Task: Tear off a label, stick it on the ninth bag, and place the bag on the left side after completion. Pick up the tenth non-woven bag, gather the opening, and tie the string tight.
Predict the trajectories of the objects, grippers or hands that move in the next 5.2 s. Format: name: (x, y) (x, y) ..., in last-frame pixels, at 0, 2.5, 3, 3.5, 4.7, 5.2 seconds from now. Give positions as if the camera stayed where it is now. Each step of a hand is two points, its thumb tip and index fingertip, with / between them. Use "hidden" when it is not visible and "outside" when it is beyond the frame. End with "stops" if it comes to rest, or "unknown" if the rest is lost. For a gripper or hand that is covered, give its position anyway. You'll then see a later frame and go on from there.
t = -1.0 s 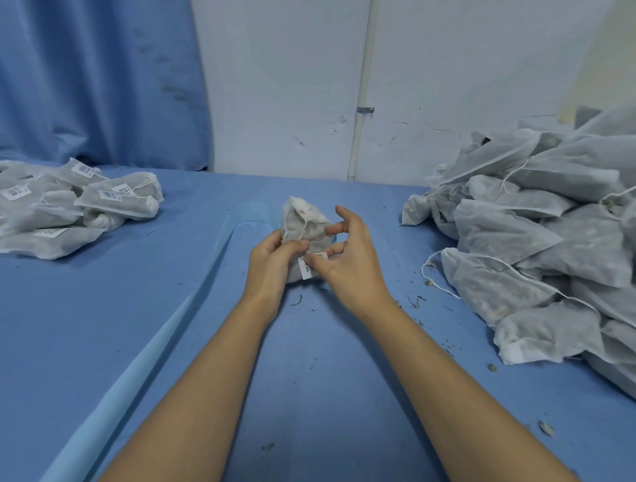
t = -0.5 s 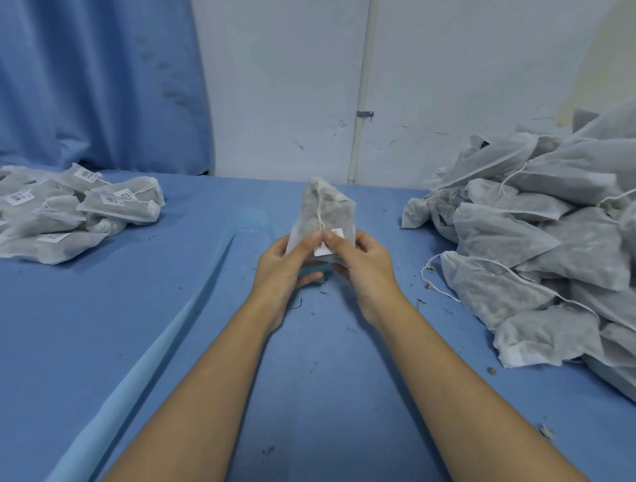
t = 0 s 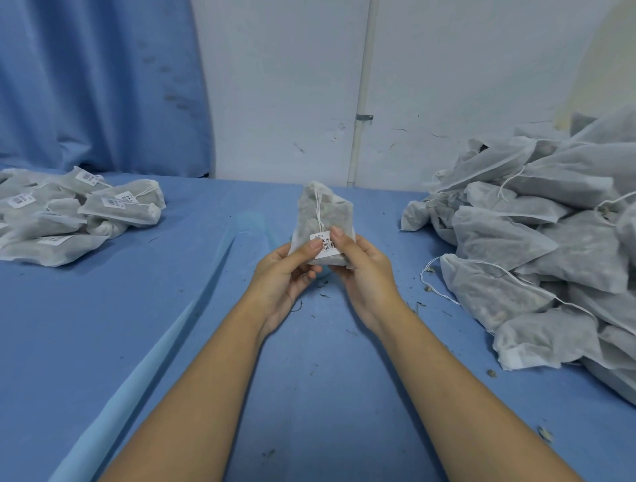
white non-woven drawstring bag: (323, 223) (186, 207) stops
white non-woven drawstring bag: (500, 240) (412, 216) (387, 244) (365, 238) stops
left hand: (321, 243)/(324, 243) (371, 208)/(374, 212) (352, 255)/(357, 252) (349, 246)/(353, 256) (366, 271)/(367, 233) (358, 267)/(359, 279)

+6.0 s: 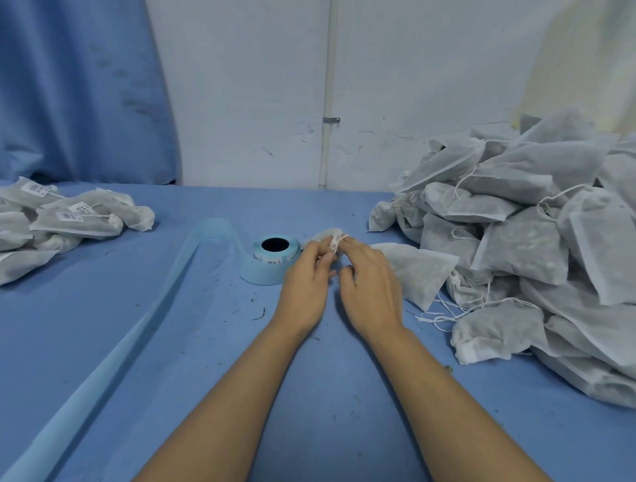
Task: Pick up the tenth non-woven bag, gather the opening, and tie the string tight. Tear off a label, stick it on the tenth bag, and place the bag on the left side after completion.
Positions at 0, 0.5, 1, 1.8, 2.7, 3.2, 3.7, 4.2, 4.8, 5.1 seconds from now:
white non-woven drawstring bag: (330, 241) (329, 260) (332, 255) (325, 251) (336, 256) (300, 238) (297, 238) (291, 242) (289, 241) (288, 236)
left hand: (330, 251)/(340, 257) (312, 251)/(322, 260) (309, 249)/(314, 256) (321, 257)/(329, 266) (329, 262)/(330, 257) (267, 218)/(275, 218) (269, 223)/(277, 217) (248, 225)/(256, 210) (287, 225)/(259, 216) (290, 225)/(288, 232)
right hand: (350, 267)/(339, 239) (347, 261)/(326, 248) (329, 279)/(301, 273) (342, 251)/(343, 239) (351, 241)/(347, 220) (317, 254)/(319, 250) (315, 253)/(316, 251) (311, 253)/(313, 250) (304, 252)/(307, 247) (305, 248)/(319, 240)

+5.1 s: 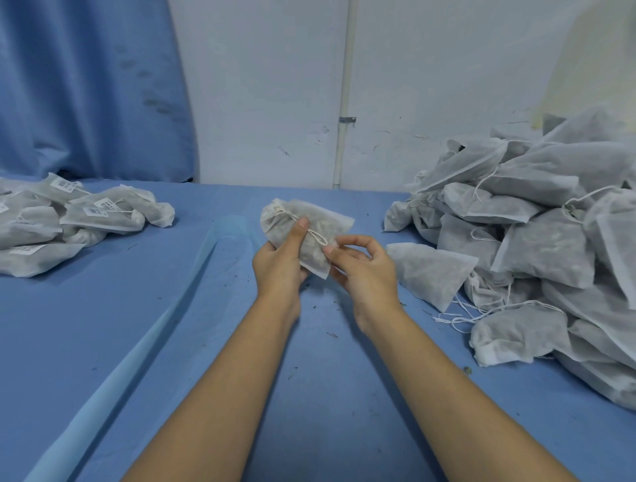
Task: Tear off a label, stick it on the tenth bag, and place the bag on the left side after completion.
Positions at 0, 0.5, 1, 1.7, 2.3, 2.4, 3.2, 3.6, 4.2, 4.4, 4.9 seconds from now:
white non-woven drawstring bag: (307, 234) (267, 248) (271, 269) (266, 267) (271, 267) (272, 267) (289, 280) (287, 272) (281, 266) (281, 264) (282, 260)
light blue label roll: (297, 251) (297, 251) (295, 248) (305, 255) (308, 253) (307, 253) (312, 251) stops
white barcode label: hidden hidden hidden hidden hidden hidden (328, 271) (332, 270) (321, 263) (310, 268) (290, 287)
left hand: (309, 223)/(307, 230) (268, 243)/(268, 233) (269, 268)/(265, 262) (269, 265)/(260, 264) (273, 265)/(268, 262) (273, 266)/(272, 261) (293, 278)/(295, 269) (283, 268)/(290, 261) (279, 262)/(285, 250) (283, 261)/(287, 245) (291, 259)/(293, 246)
right hand: (324, 246)/(338, 238) (335, 270)/(335, 259) (308, 256)/(297, 240) (315, 268)/(313, 249) (305, 265)/(322, 231) (309, 269)/(312, 237) (313, 269)/(321, 260) (328, 268)/(333, 260) (333, 260)/(333, 229) (326, 264)/(323, 223) (293, 275)/(315, 219)

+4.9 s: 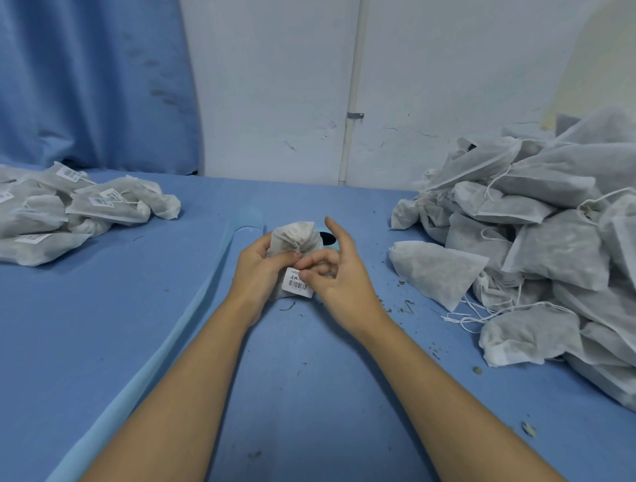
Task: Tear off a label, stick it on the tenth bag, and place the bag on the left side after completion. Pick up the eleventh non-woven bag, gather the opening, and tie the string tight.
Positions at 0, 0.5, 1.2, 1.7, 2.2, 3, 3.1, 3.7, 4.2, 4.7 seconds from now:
white non-woven drawstring bag: (296, 254) (304, 252) (324, 230) (319, 232) (133, 193) stops
white non-woven drawstring bag: (441, 271) (441, 271) (441, 271) (441, 271) (441, 271) (443, 274) (437, 270) (405, 247) (401, 257) (387, 257)
light blue label roll: (326, 244) (326, 244) (326, 244) (326, 244) (326, 244) (326, 244) (326, 244) (326, 244) (331, 244) (298, 246)
white barcode label: (298, 282) (311, 275) (325, 248) (323, 250) hidden hidden hidden hidden hidden hidden
left hand: (300, 254)/(302, 241) (310, 242)/(311, 232) (320, 241)/(325, 245) (313, 244)/(321, 246) (266, 223)/(244, 219) (358, 259)/(374, 259) (356, 261)/(371, 260) (342, 253)/(345, 236) (337, 254)/(330, 234) (282, 252)/(293, 234)
right hand: (302, 271)/(325, 215) (304, 266)/(342, 207) (334, 238)/(331, 241) (335, 239)/(327, 240) (361, 238)/(348, 240) (404, 272)/(407, 245) (407, 271)/(403, 249) (383, 251)/(377, 239) (379, 257)/(369, 246) (364, 256)/(352, 244)

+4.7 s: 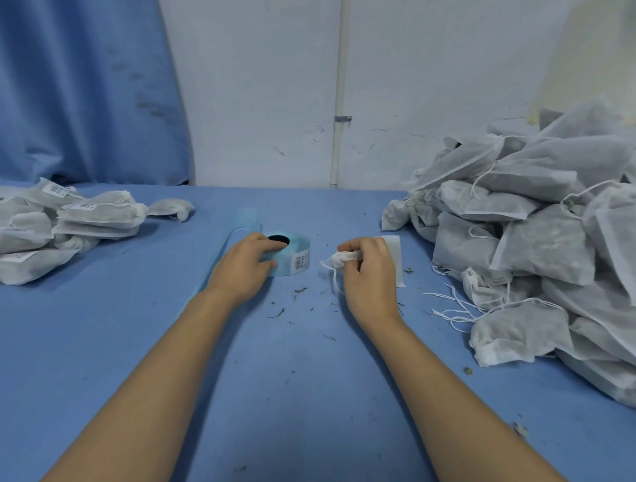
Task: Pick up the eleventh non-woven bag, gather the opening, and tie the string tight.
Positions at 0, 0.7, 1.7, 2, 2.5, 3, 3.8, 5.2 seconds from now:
white non-woven drawstring bag: (374, 260) (349, 251) (345, 259) (350, 254) (354, 242) (354, 252) (338, 257) (329, 259)
light blue label roll: (284, 252) (271, 252) stops
left hand: (271, 259)/(282, 240) (308, 258)/(303, 252) (322, 273)/(333, 267) (328, 277)/(337, 264) (332, 271)/(339, 264) (314, 254)/(310, 259) (324, 256)/(333, 264) (306, 253)/(316, 257)
right hand: (353, 259)/(340, 249) (346, 265)/(328, 240) (340, 253)/(342, 253) (331, 264)/(324, 270) (341, 252)/(334, 250) (352, 251)/(350, 265) (345, 260)/(328, 243) (325, 263)/(310, 262)

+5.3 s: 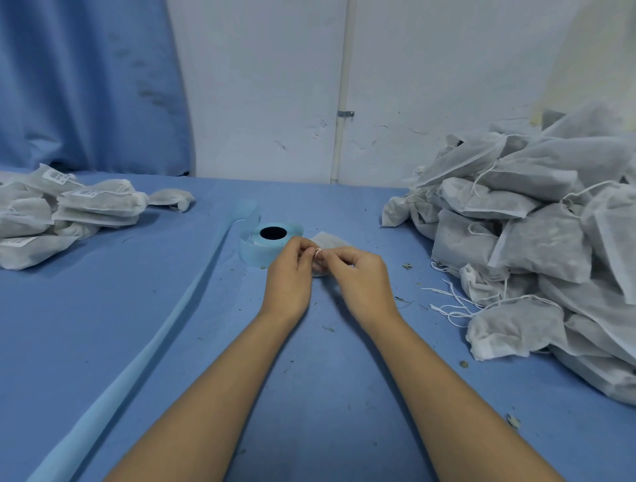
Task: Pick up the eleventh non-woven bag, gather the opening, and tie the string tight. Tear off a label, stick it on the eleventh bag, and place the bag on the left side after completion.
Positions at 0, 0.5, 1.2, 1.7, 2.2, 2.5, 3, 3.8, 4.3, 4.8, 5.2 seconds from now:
white non-woven drawstring bag: (331, 250) (331, 251) (332, 253) (328, 254) (310, 234) (300, 234) (303, 229) (285, 228) (259, 246) stops
left hand: (308, 247)/(318, 252) (317, 255)/(327, 261) (319, 254)/(331, 261) (303, 279)/(323, 260) (291, 232)/(296, 209) (279, 222)/(281, 218) (282, 227)/(292, 224) (283, 220)/(284, 231) (249, 247)/(246, 246) (251, 246)/(244, 255) (253, 246)/(246, 254)
right hand: (323, 252)/(310, 257) (341, 257)/(331, 267) (355, 240)/(349, 236) (356, 230)/(344, 225) (325, 250)/(324, 243) (319, 247)/(321, 248) (319, 246)/(320, 249) (310, 258)/(315, 253) (309, 253)/(314, 235) (287, 249)/(292, 245) (287, 254)/(299, 251)

